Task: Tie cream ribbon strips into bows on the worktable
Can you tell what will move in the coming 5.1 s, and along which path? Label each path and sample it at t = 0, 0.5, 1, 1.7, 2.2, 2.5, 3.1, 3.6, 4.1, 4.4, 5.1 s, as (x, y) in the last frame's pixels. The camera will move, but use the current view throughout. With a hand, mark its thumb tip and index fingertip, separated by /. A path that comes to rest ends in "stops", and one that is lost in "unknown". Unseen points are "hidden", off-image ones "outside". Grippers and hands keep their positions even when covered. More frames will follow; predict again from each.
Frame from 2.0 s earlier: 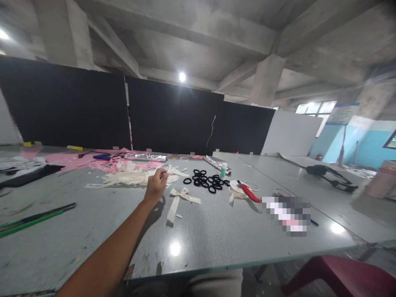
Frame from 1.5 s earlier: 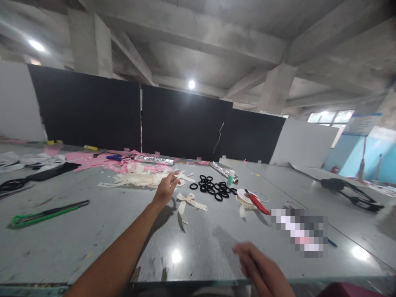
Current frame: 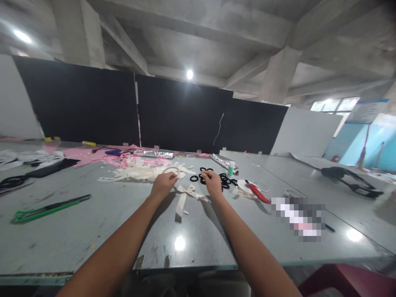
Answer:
cream ribbon bow: (188, 192) (188, 192) (187, 188) (188, 187) (188, 183) stops
thin white tape roll: (171, 172) (165, 186) stops
left hand: (179, 178)/(178, 180) (187, 192)/(183, 188) (189, 187)/(188, 185) (191, 187)/(189, 188) (190, 183)/(190, 185) (190, 182)/(190, 185) stops
right hand: (201, 174)/(200, 174) (195, 183)/(193, 178) (192, 183)/(188, 181) (192, 185)/(191, 180) (191, 183)/(193, 179) (191, 183)/(196, 173) (191, 180)/(190, 185) (191, 180)/(189, 182) stops

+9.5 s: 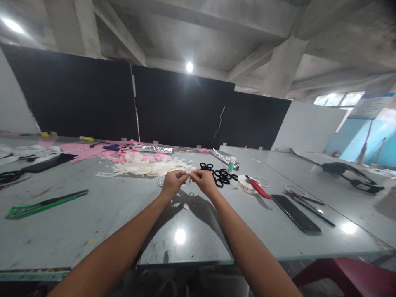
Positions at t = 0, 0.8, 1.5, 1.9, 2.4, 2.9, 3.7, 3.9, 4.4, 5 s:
left hand: (188, 175)/(188, 176) (189, 174)/(188, 175) (183, 168)/(181, 172) (184, 169)/(182, 173) (186, 170)/(184, 173) (187, 171)/(185, 173) (188, 173)/(186, 177) (189, 175)/(187, 178) (186, 175)/(184, 176) (185, 177)/(186, 177)
right hand: (191, 175)/(190, 178) (193, 174)/(191, 177) (198, 171)/(197, 174) (203, 183)/(200, 183) (293, 201)/(288, 199) (213, 176)/(214, 173) (193, 176)/(194, 179) (192, 180)/(194, 184) (207, 172)/(206, 174) (210, 177)/(210, 177)

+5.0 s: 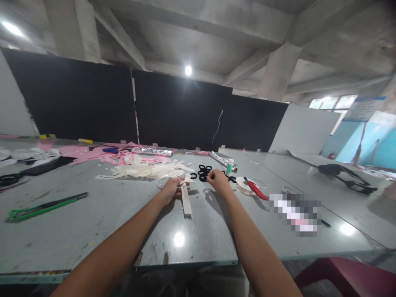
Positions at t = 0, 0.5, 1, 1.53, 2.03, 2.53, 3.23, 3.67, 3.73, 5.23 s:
cream ribbon bow: (186, 182) (186, 187) (186, 188) (185, 184) (190, 187) (193, 179) (193, 179) (193, 178) (193, 178) (188, 154)
black hair tie: hidden (190, 181) (189, 182) (190, 182) (192, 180) (192, 181) (193, 184) (193, 183) (193, 184) (189, 157)
left hand: (185, 179)/(185, 179) (184, 184)/(187, 178) (187, 180)/(189, 180) (190, 178)/(190, 177) (187, 175)/(190, 176) (188, 181)/(193, 175) (192, 178)/(188, 180) (192, 177)/(190, 180) (192, 177)/(190, 180) (182, 168)/(180, 168)
right hand: (209, 179)/(209, 179) (190, 186)/(190, 186) (189, 187)/(189, 188) (195, 178)/(194, 174) (189, 182)/(187, 174) (192, 177)/(190, 176) (193, 176)/(192, 179) (194, 176)/(194, 181) (194, 175)/(194, 182) (188, 153)/(188, 155)

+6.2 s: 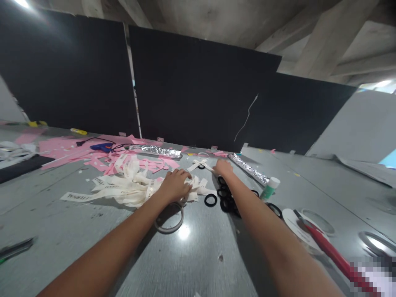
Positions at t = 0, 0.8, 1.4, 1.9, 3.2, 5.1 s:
cream ribbon strip: hidden hidden (164, 183) (200, 213) (205, 244) (217, 231)
pile of cream ribbon strips: (140, 187) (134, 215) outside outside (79, 296) (102, 280)
left hand: (190, 185)/(190, 179) (156, 196)/(148, 186) (154, 193)/(157, 176) (199, 231)/(202, 202) (177, 210)/(184, 199) unknown
right hand: (213, 167)/(216, 163) (205, 210)/(202, 198) (196, 232)/(191, 223) (198, 230)/(196, 216) (229, 234)/(229, 231) (218, 213)/(222, 225)

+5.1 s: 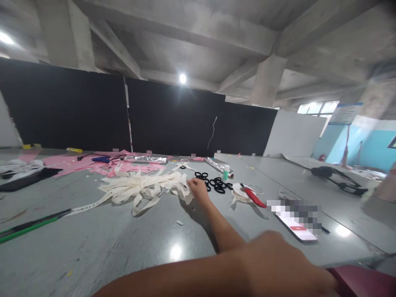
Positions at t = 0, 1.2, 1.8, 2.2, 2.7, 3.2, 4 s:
cream ribbon strip: (189, 190) (196, 179) (205, 177) (205, 178) (191, 184) (186, 187) (182, 192)
left hand: (306, 275)/(287, 270) (194, 183)/(194, 188) (183, 185)/(185, 188) (173, 188)/(174, 190) (191, 181)/(190, 178) (183, 180)/(183, 182) (183, 182)/(180, 180)
right hand: (188, 180)/(191, 187) (202, 171)/(202, 173) (235, 165)/(234, 168) (243, 167)/(243, 170) (193, 176)/(194, 172) (191, 178)/(189, 176) (184, 184)/(184, 183)

